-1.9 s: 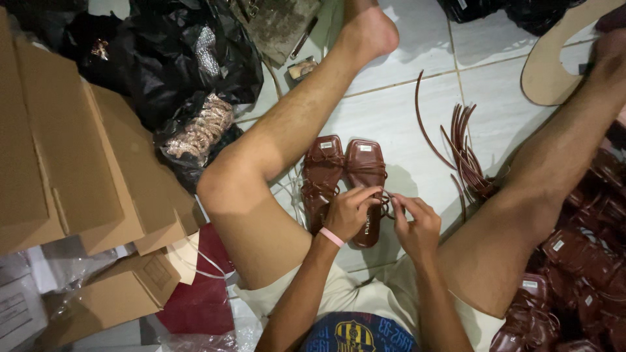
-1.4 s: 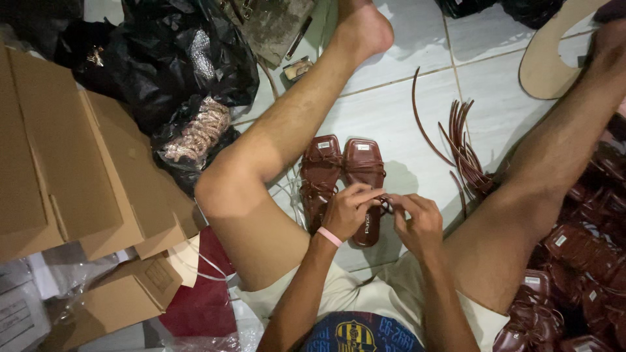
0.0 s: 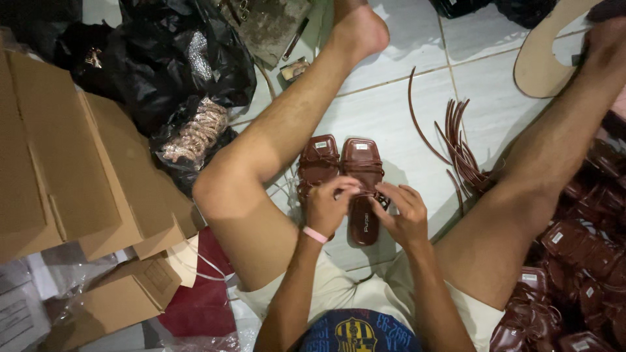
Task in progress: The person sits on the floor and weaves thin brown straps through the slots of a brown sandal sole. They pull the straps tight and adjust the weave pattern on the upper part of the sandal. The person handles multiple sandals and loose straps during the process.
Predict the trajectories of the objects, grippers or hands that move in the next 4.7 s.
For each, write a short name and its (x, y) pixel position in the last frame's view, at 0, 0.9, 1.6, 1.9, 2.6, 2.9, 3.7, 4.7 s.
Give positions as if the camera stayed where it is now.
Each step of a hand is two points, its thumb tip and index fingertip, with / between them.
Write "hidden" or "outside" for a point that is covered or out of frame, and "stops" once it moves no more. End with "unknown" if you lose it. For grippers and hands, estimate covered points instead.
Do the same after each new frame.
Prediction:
left hand: (355, 189)/(357, 185) (359, 221)/(368, 217) (361, 206)/(365, 199) (364, 202)/(368, 195) (361, 201)/(367, 195) (374, 201)/(376, 188) (369, 206)/(367, 196) (365, 198)/(365, 193)
right hand: (374, 199)/(380, 186) (372, 203)/(377, 184) (375, 201)/(378, 187) (372, 204)/(374, 187) (382, 201)/(377, 185) (377, 197)/(374, 192) (374, 199)/(372, 197) (365, 208)/(370, 192)

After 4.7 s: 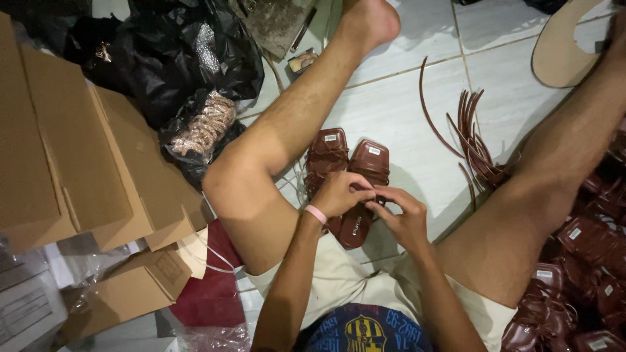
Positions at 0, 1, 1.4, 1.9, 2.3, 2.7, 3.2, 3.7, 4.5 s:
left hand: (371, 193)/(371, 189) (360, 185)/(360, 182) (370, 201)/(372, 184) (369, 197)/(371, 187) (367, 197)/(369, 191) (372, 200)/(370, 184) (369, 196)/(372, 191) (363, 189)/(363, 187) (364, 190)/(362, 191)
right hand: (371, 204)/(376, 188) (372, 213)/(381, 189) (377, 203)/(375, 193) (376, 200)/(377, 194) (383, 200)/(378, 203) (378, 203)/(375, 193) (384, 199)/(385, 199) (371, 211)/(378, 191) (368, 200)/(370, 196)

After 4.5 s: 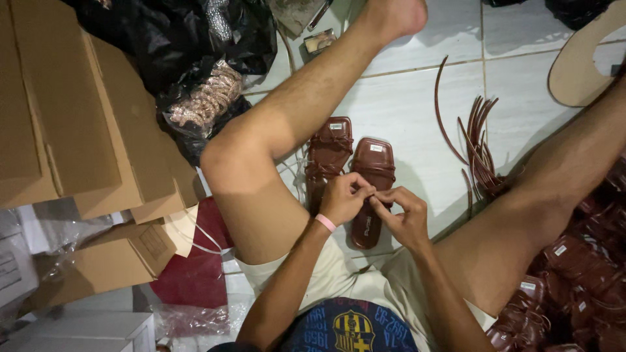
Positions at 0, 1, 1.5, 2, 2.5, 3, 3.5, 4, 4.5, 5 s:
thin brown strap: (377, 195) (385, 193) (388, 199) (385, 199) (385, 195) (394, 199) (388, 198) (384, 198) (386, 201) (391, 200)
left hand: (371, 188)/(368, 189) (374, 205)/(379, 184) (379, 209)/(384, 183) (381, 208)/(382, 197) (381, 204)/(380, 193) (391, 205)/(388, 198) (388, 197)/(382, 194) (380, 193)/(375, 196) (388, 213)/(390, 192) (391, 203)/(390, 194)
right hand: (375, 200)/(378, 196) (394, 190)/(393, 183) (406, 201)/(400, 195) (393, 194)/(390, 194) (393, 189)/(388, 188) (413, 194)/(408, 183) (385, 206)/(392, 194) (383, 206)/(389, 201) (392, 211)/(396, 201) (396, 205)/(403, 208)

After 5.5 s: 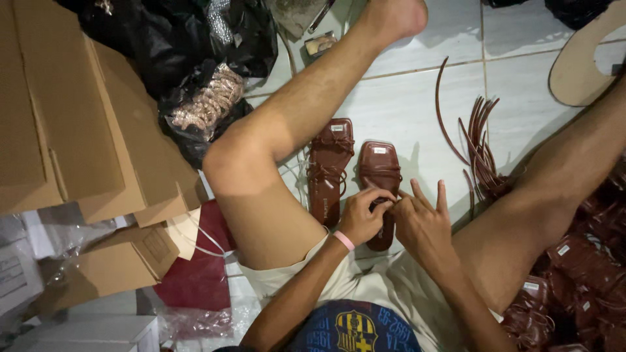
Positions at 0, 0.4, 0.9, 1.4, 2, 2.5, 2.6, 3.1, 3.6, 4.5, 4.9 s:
thin brown strap: (392, 199) (392, 199) (391, 201) (396, 215) (396, 215) (396, 215) (396, 215) hidden hidden hidden hidden
thin brown strap: hidden hidden hidden hidden (510, 171) (589, 178) (596, 174) (452, 117) (422, 110) (391, 99) (393, 109)
left hand: (388, 203)/(391, 197) (382, 202)/(389, 187) (390, 210)/(397, 185) (376, 124)/(377, 111) (390, 138)/(391, 127) (404, 138)/(406, 125) (412, 150)/(413, 138) (407, 172)/(410, 155) (407, 168)/(405, 157) (381, 164)/(395, 162) (380, 168)/(393, 168)
right hand: (401, 209)/(401, 206) (413, 203)/(407, 195) (418, 187)/(418, 181) (494, 166)/(503, 157) (520, 155)/(525, 149) outside outside (487, 76)/(499, 76) (417, 143)/(417, 139) (392, 137)/(391, 135) (393, 138)/(392, 132)

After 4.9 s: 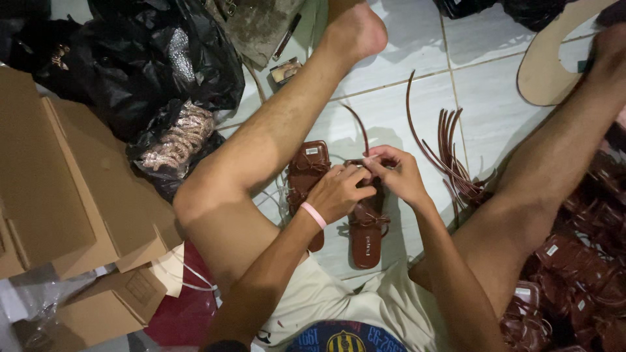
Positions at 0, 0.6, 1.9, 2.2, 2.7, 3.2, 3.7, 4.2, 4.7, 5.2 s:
brown square-toe sandal: (365, 213) (365, 211) (370, 205) (374, 208) (377, 208) (374, 206) (373, 208) (372, 208) (371, 207) (376, 210)
thin brown strap: (364, 135) (358, 131) (395, 203) (394, 206) (401, 207) (393, 185) (384, 186) (381, 183) (382, 182) (375, 185)
left hand: (356, 194)/(370, 193) (361, 193)/(366, 196) (370, 178)/(369, 172) (373, 176)/(372, 173) (372, 177)/(369, 176) stops
right hand: (367, 162)/(367, 155) (366, 162)/(363, 155) (389, 192)/(384, 186) (387, 196)/(381, 197) (416, 258)/(410, 251) (369, 203)/(371, 198) (357, 195)/(357, 191) (355, 192)/(357, 188) (355, 197)/(361, 192) (380, 185)/(382, 172)

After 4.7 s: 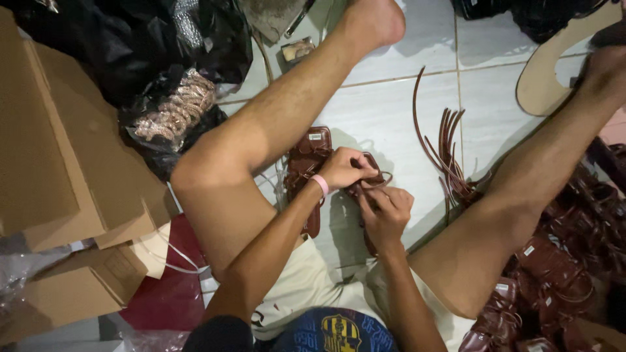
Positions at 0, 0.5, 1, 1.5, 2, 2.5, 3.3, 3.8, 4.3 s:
thin brown strap: (387, 180) (379, 181) (388, 197) (391, 220) (397, 195) (386, 200) (395, 205) (398, 200) (411, 196)
left hand: (374, 173)/(370, 174) (372, 174)/(372, 173) (372, 176)/(370, 174) (369, 173)/(370, 172) (366, 170)/(365, 169) (365, 163)/(365, 169) (368, 180)/(375, 168) (370, 188)/(380, 170) (373, 178)/(380, 170)
right hand: (361, 193)/(368, 189) (385, 183)/(389, 169) (401, 208)/(400, 205) (411, 252)/(407, 252) (401, 190)/(391, 181) (388, 203)/(382, 200) (390, 201)/(384, 199) (399, 205)/(396, 198) (401, 200)/(392, 197)

